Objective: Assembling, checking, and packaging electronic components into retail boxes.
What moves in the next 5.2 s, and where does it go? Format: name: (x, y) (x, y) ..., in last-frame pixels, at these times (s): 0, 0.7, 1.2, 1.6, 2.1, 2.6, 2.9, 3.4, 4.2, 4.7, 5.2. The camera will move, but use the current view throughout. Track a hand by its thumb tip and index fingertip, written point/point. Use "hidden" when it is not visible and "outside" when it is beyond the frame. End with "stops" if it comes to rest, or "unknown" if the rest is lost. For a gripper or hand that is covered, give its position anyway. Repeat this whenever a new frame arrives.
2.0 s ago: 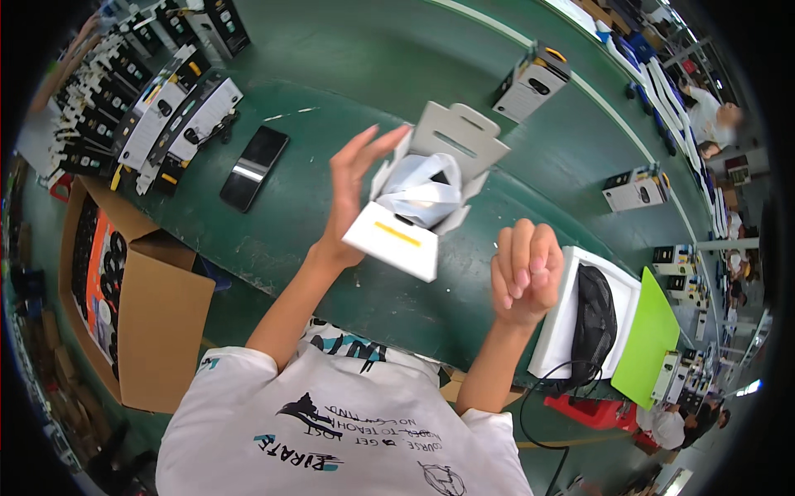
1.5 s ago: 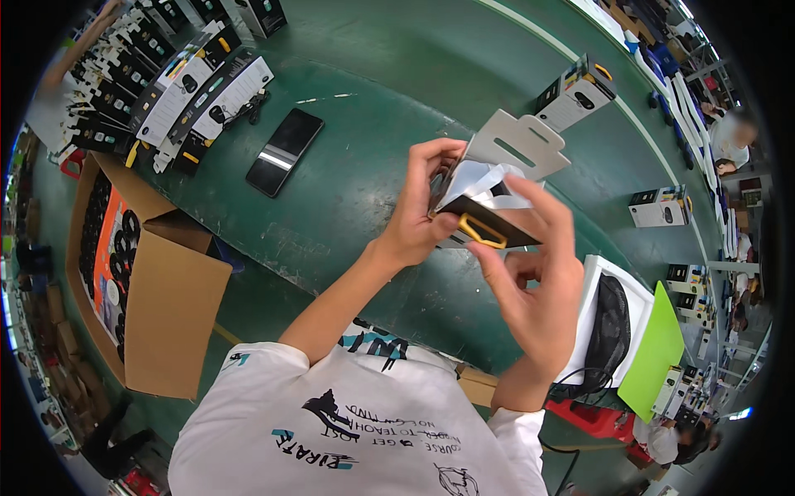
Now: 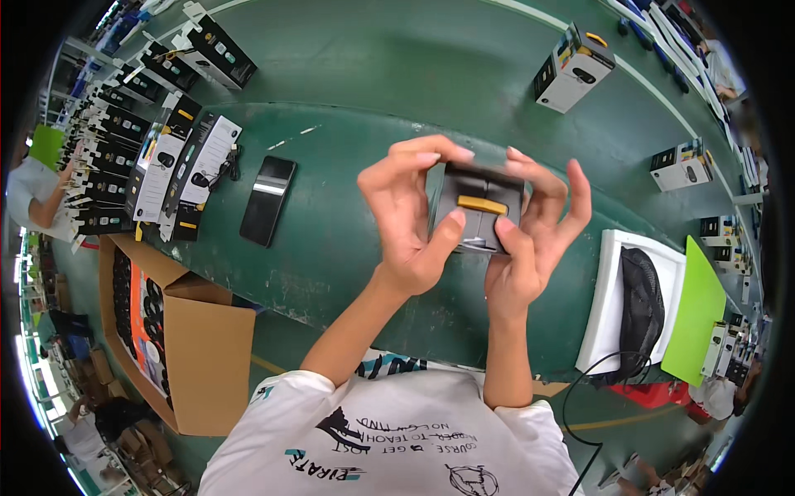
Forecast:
black-and-white retail box with yellow handle: (478, 211) (481, 218) (481, 215) (479, 211) (482, 211) (476, 196) (470, 194) (477, 192) (477, 191) (477, 186) (485, 182)
left hand: (457, 210)/(446, 169) (472, 252)/(472, 218) (473, 246)/(473, 217) (472, 237)/(473, 222) (467, 238)/(475, 226) (497, 176)/(498, 156) (497, 154)/(497, 138) (509, 153)/(501, 137) (512, 194)/(502, 176) (510, 187)/(500, 175) (500, 187)/(497, 177)
right hand: (531, 223)/(544, 165) (483, 254)/(485, 231) (485, 247)/(490, 228) (487, 244)/(485, 230) (486, 249)/(486, 234) (516, 189)/(519, 164) (517, 164)/(515, 147) (524, 153)/(534, 154) (518, 184)/(524, 173) (510, 173)/(521, 169) (507, 178)/(518, 179)

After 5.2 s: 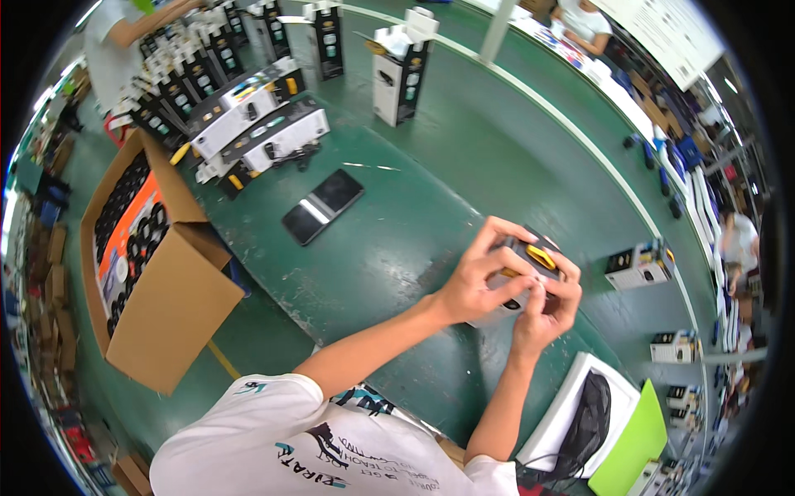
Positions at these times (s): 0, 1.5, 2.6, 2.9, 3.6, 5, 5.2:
black-and-white retail box with yellow handle: (519, 275) (544, 234) (585, 200) stops
black-and-white retail box with yellow handle: (400, 72) (400, 72) (426, 95) (478, 137) (558, 314) (524, 310) (522, 308)
left hand: (530, 283)/(531, 275) (385, 309)/(395, 293) (353, 303)/(365, 318) (350, 302)/(365, 313) (541, 309)/(544, 260) (496, 320)/(490, 280) (502, 315)/(506, 298)
right hand: (535, 279)/(543, 282) (529, 255)/(547, 236) (452, 78)/(460, 59) (532, 111)/(536, 99) (559, 329)/(576, 307) (529, 334)/(524, 316) (531, 348)/(517, 324)

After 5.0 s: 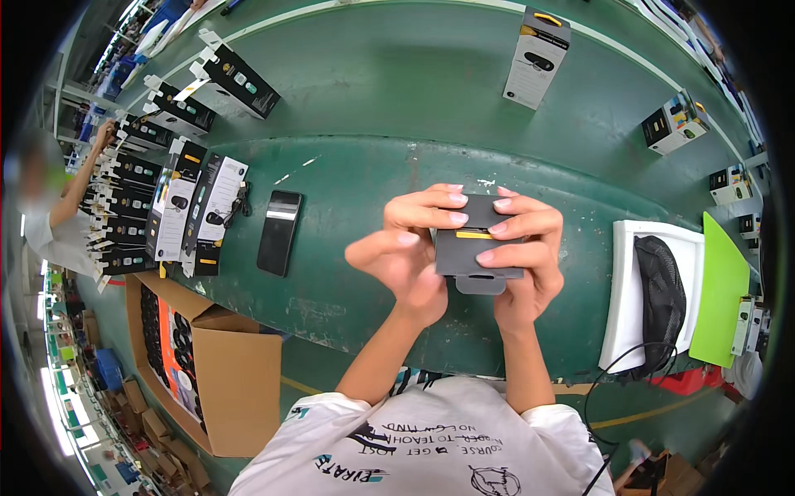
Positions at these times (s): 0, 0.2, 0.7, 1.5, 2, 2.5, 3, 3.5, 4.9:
black-and-white retail box with yellow handle: (478, 242) (478, 240) (474, 241) (483, 239) (481, 231) (485, 230) (482, 225) (474, 224) (434, 211)
left hand: (445, 275)/(411, 235) (449, 265)/(453, 237) (451, 257)/(459, 245) (455, 285)/(483, 241) (435, 247)/(480, 233) (449, 244)/(483, 237) (481, 275)/(481, 239) (459, 259)/(474, 237) (492, 190)/(479, 167)
right hand: (505, 264)/(486, 248) (515, 281)/(488, 257) (495, 272)/(495, 244) (514, 275)/(506, 242) (512, 270)/(520, 242) (519, 268)/(512, 237) (484, 270)/(491, 247) (481, 269)/(481, 251) (488, 192)/(506, 173)

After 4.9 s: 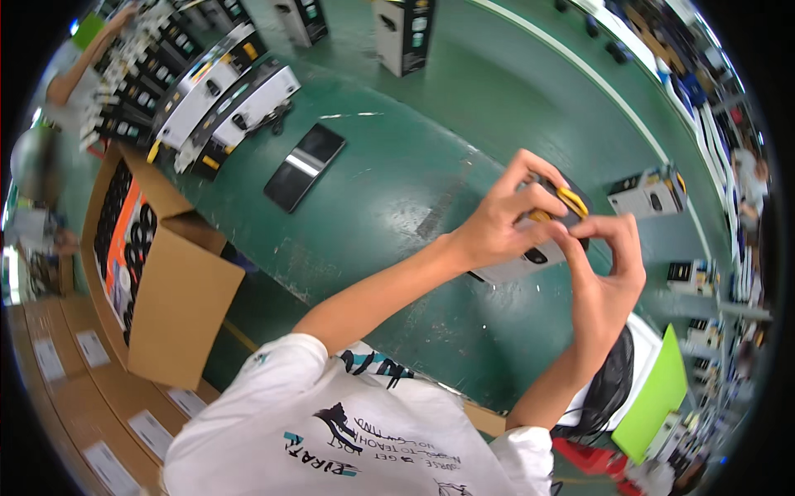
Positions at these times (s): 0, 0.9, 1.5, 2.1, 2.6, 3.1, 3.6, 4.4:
black-and-white retail box with yellow handle: (532, 236) (532, 247) (541, 248) (533, 255) (535, 253) (593, 153) (638, 194) (638, 194)
black-and-white retail box with yellow handle: (404, 31) (404, 31) (404, 31) (404, 31) (404, 31) (404, 31) (404, 31) (492, 66)
left hand: (563, 238)/(560, 215) (534, 287)/(536, 282) (541, 291)/(543, 272) (532, 293)/(540, 287) (531, 289)/(535, 273) (389, 245)/(404, 234) (382, 283)/(391, 277) (396, 265)/(403, 258)
right hand: (558, 238)/(581, 232) (531, 283)/(543, 282) (536, 278)/(551, 279) (528, 290)/(539, 287) (523, 305)/(595, 277) (572, 168)/(613, 147) (608, 115)/(655, 110) (515, 44)/(531, 30)

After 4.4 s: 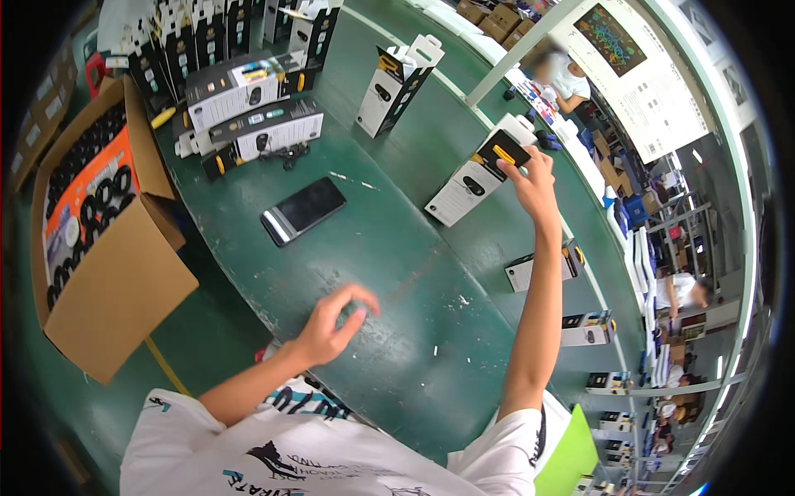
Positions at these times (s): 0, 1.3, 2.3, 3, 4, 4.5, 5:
black-and-white retail box with yellow handle: (478, 177) (462, 336) (461, 343) (468, 330) (481, 334) stops
left hand: (368, 312)/(375, 308) (459, 341)/(472, 318) (482, 338)/(486, 311) (488, 324)/(489, 305) (478, 351)/(478, 345) (492, 331)/(502, 314) (501, 316)/(512, 300)
right hand: (500, 166)/(516, 157) (498, 360)/(506, 337) (502, 359)/(489, 333) (505, 348)/(499, 328) (488, 358)/(492, 349) (496, 339)/(509, 328) (505, 326)/(510, 320)

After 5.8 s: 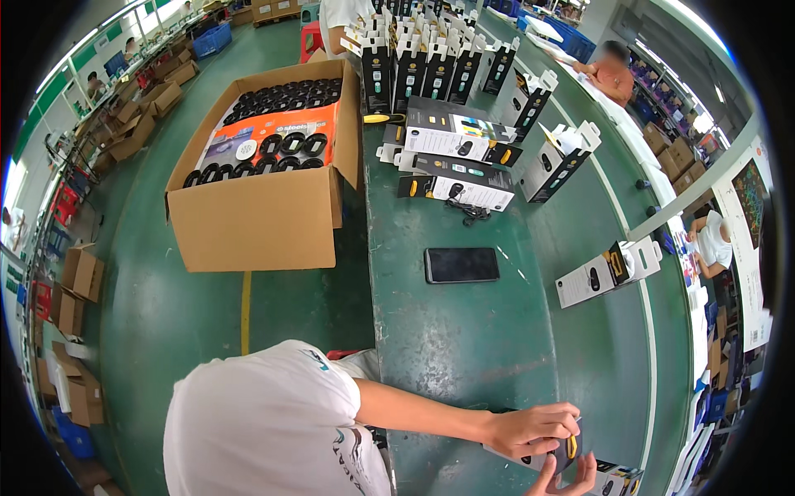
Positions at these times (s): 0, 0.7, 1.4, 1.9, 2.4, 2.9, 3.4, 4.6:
black-and-white retail box with yellow handle: (540, 444) (622, 421) (629, 435) stops
black-and-white retail box with yellow handle: (605, 274) (605, 274) (606, 284) (629, 359) (574, 427) (566, 403) (565, 394) (559, 456)
left hand: (552, 446)/(566, 442) (483, 386)/(488, 379) (480, 386)/(483, 383) (500, 377)/(510, 365) (548, 424)/(578, 384) (539, 380)/(555, 367) (539, 394)/(549, 377) (550, 458)/(566, 445)
right hand: (552, 456)/(594, 457) (644, 419)/(659, 422) (619, 286)/(644, 273) (620, 367)/(644, 364) (541, 445)/(575, 446) (548, 433)/(579, 424) (551, 440)/(562, 440) (557, 468)/(565, 451)

